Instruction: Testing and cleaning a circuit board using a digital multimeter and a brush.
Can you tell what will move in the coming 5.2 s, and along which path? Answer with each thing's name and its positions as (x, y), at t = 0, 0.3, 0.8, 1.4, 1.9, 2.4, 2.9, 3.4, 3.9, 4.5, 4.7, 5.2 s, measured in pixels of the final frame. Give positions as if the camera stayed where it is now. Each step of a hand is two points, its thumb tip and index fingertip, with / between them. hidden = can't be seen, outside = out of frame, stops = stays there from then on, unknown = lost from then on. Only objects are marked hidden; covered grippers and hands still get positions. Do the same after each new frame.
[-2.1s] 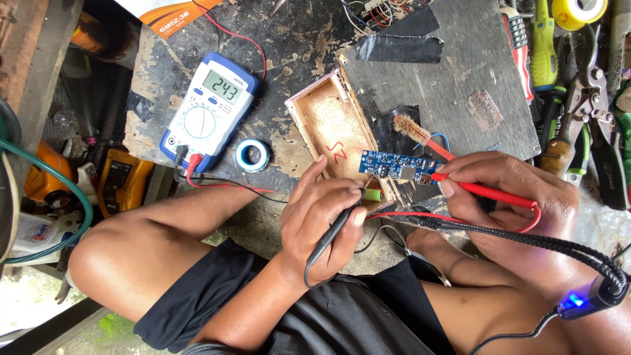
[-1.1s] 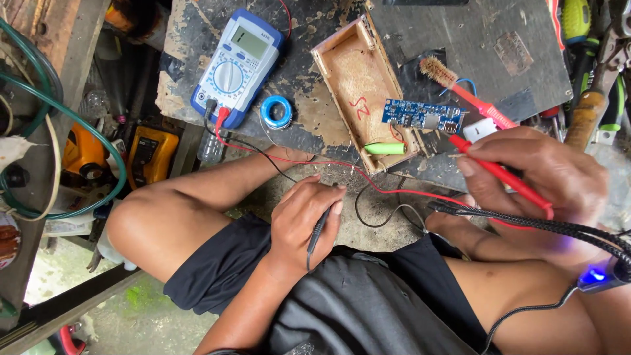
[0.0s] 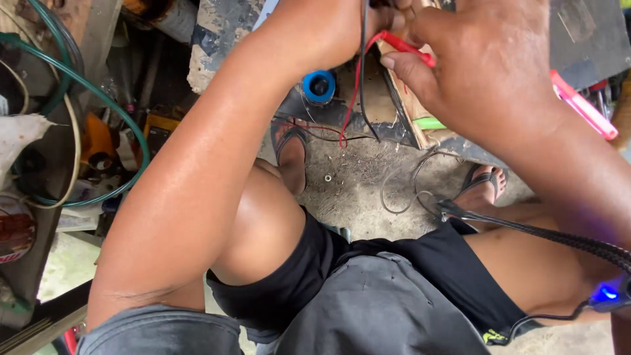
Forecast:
red multimeter probe: (406, 48) (393, 46) (407, 36) stops
black multimeter probe: (366, 15) (367, 26) (400, 45) (407, 11) stops
thin black and white wire lead: (409, 192) (409, 192) (413, 176) (416, 172) (443, 173) (462, 161) (480, 146) (484, 148) (469, 158) (440, 172) (449, 170) (436, 179)
left hand: (380, 15)/(384, 6) (380, 18)/(378, 17) (390, 10)/(400, 0) (425, 104)/(434, 101) (509, 95)/(526, 72) (558, 61)/(602, 34) (612, 17)/outside (600, 33)/outside (623, 22)/outside (535, 53)/(543, 43) (537, 56)/(538, 54) (522, 54)/(531, 41)
right hand: (397, 58)/(413, 37) (405, 55)/(423, 29) (453, 142)/(462, 124) (475, 130)/(487, 118) (522, 129)/(550, 96) (567, 105)/(579, 72) (596, 43)/(613, 39) (588, 50)/(604, 41) (575, 42)/(590, 36) (545, 90)/(553, 72) (541, 94)/(552, 80) (536, 91)/(540, 79)

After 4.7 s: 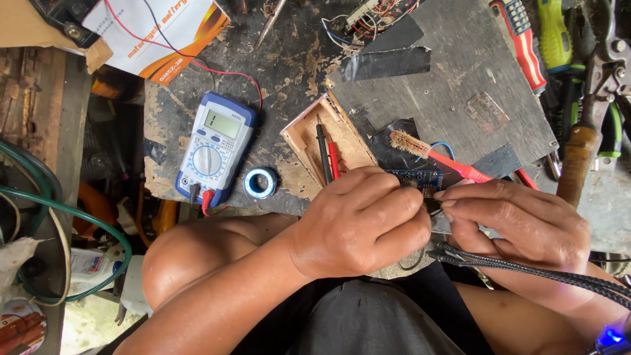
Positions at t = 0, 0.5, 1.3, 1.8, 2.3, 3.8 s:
thin black and white wire lead: (430, 222) (411, 230) (418, 219) (421, 226) (416, 216) (418, 204)
left hand: (422, 209)/(417, 213) (414, 199)/(416, 194) (410, 197)/(413, 194) (411, 196)/(418, 188) (408, 197)/(413, 188) (410, 191)/(416, 175)
right hand: (453, 215)/(455, 209) (451, 208)/(447, 204) (449, 202)/(443, 190) (454, 209)/(444, 191) (446, 204)/(448, 197) (439, 205)/(442, 205)

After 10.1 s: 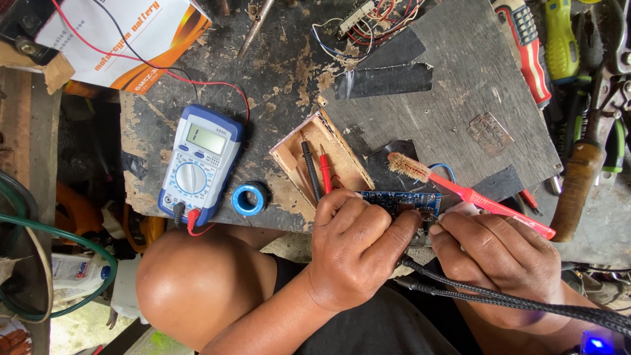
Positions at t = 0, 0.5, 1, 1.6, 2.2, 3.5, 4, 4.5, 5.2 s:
right hand: (446, 235)/(434, 235) (447, 230)/(472, 237) (444, 226)/(468, 231) (441, 226)/(466, 230) (445, 222)/(463, 227) (447, 222)/(457, 221) (447, 220)/(465, 223) stops

